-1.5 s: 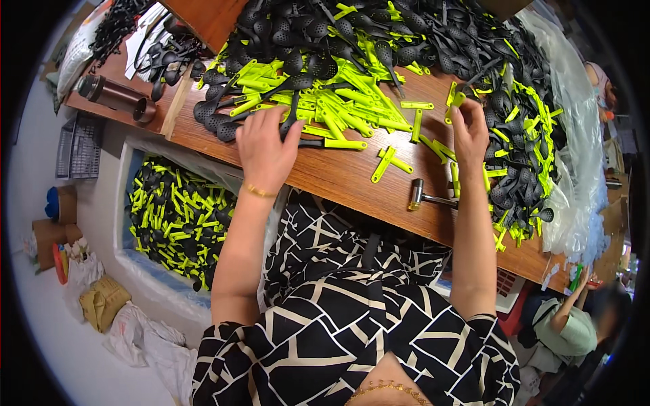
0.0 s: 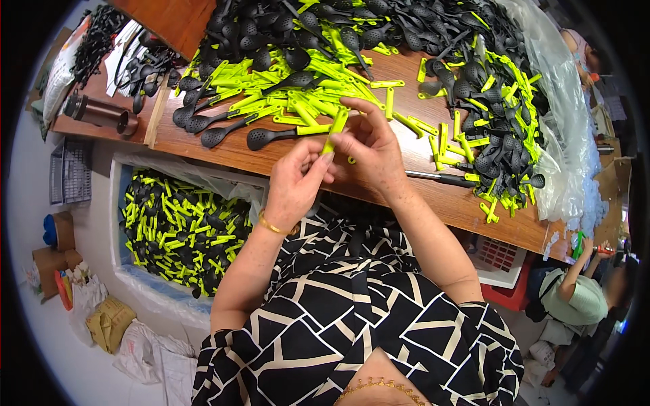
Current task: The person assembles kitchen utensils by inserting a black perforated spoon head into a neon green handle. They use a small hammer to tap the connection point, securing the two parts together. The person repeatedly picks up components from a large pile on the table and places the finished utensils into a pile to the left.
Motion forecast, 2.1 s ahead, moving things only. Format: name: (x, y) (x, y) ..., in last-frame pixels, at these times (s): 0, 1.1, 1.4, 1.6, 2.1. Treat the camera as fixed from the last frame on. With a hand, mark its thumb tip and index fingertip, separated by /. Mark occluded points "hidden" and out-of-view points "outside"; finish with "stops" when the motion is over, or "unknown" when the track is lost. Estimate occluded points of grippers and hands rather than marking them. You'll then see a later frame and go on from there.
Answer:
black perforated spoon head: (317, 171) (307, 221) (299, 221) (284, 224) hidden
neon green handle: (335, 132) (309, 167) (309, 167) (288, 172) hidden
small hammer: (421, 175) (368, 171) (361, 170) (403, 177) (420, 174)
left hand: (329, 156)/(332, 154) (312, 194)/(320, 195) (307, 193)/(311, 187) (288, 199)/(287, 188) (247, 241)/(240, 234)
right hand: (331, 140)/(340, 103) (363, 180)/(356, 168) (357, 179)/(350, 167) (399, 180)/(395, 168) (421, 73)/(430, 71)

